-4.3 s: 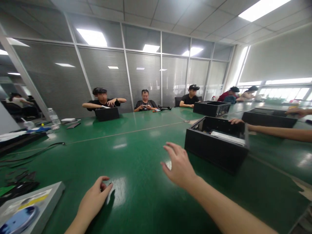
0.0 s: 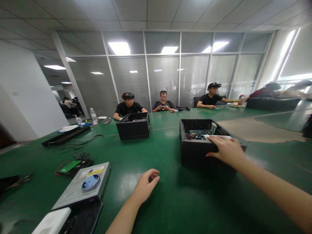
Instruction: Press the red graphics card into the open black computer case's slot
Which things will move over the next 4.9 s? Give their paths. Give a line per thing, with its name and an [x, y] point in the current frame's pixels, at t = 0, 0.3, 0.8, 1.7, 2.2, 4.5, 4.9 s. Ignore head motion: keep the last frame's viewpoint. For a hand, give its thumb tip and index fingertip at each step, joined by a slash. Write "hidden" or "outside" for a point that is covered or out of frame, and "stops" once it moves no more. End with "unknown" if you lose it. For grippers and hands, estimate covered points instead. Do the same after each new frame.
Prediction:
black computer case with dark fan: [134, 126] [134, 126] [134, 128] [176, 188] [192, 196] [172, 188] [133, 124]
red graphics card: hidden hidden hidden [172, 158] [171, 160] [134, 116] [134, 116]
left hand: [160, 177]/[161, 174] [160, 179]/[162, 177] [159, 183]/[161, 178] [111, 166]/[116, 161] [134, 165]/[137, 163] [112, 167]/[112, 165] [126, 166]/[125, 165]
right hand: [209, 151]/[209, 137] [164, 138]/[165, 127] [141, 128]/[142, 123] [226, 208]/[212, 190] [191, 168]/[169, 156] [191, 202]/[207, 219] [137, 150]/[141, 144]

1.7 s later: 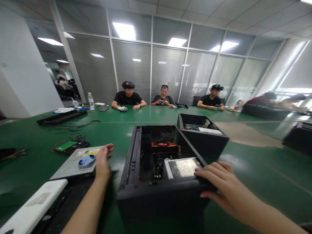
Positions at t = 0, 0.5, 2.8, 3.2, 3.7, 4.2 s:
black computer case with dark fan: [163, 172] [176, 180] [160, 164] [132, 111] stops
red graphics card: [163, 146] [162, 149] [133, 104] stops
left hand: [107, 148]/[111, 145] [129, 150]/[131, 149] [107, 149]/[108, 148] [120, 151]/[119, 149] [123, 151]/[122, 150] [128, 151]/[125, 150]
right hand: [201, 189]/[193, 175] [179, 158]/[161, 146] [175, 184]/[186, 198] [132, 138]/[136, 133] [135, 146]/[134, 140] [179, 161]/[177, 157]

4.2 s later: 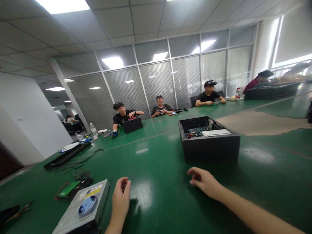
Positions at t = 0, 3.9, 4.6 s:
black computer case with dark fan: [132, 124] [155, 144] [174, 218]
right hand: [191, 178]/[188, 173] [166, 151]/[158, 136] outside/[187, 187]

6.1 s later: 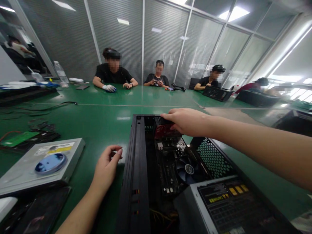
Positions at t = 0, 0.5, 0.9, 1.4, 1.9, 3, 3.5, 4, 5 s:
black computer case with dark fan: [188, 179] [188, 179] [188, 179] [188, 179] [170, 157] [135, 79] stops
red graphics card: [167, 129] [166, 138] [169, 138] [174, 135] stops
left hand: [123, 150]/[122, 149] [123, 151]/[122, 149] [125, 150]/[124, 149] [115, 149]/[114, 148] [97, 147]/[95, 145] [120, 152]/[120, 149] [119, 158]/[119, 152] [122, 158]/[119, 150] [138, 165]/[137, 157]
right hand: [173, 128]/[163, 119] [169, 136]/[161, 129] [172, 136]/[166, 128] unknown

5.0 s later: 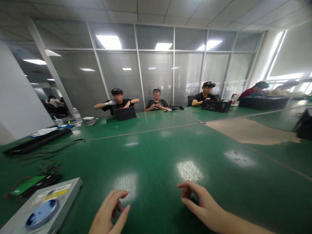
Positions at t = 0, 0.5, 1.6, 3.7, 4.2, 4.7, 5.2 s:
black computer case with dark fan: [125, 113] [125, 113] [140, 132] hidden hidden [130, 163] [117, 118]
red graphics card: [168, 164] [168, 164] [168, 164] [159, 164] [160, 161] [160, 161] hidden
left hand: [127, 208]/[128, 197] [122, 210]/[124, 199] [145, 136]/[137, 126] unknown
right hand: [185, 200]/[178, 190] [180, 202]/[175, 191] [187, 202]/[179, 192] [157, 158]/[155, 154] unknown

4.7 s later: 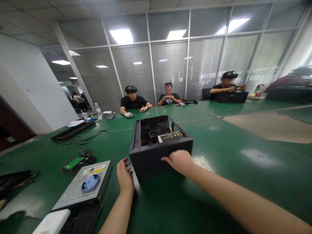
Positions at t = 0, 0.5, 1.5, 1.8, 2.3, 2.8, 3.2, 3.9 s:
black computer case with dark fan: [160, 147] [146, 109] stops
right hand: [163, 162]/[171, 163] [154, 162]/[154, 151] [201, 163]/[197, 158] [199, 166]/[196, 160] [199, 171]/[195, 163] [199, 174]/[194, 165] [198, 174]/[193, 166] [198, 176]/[193, 170]

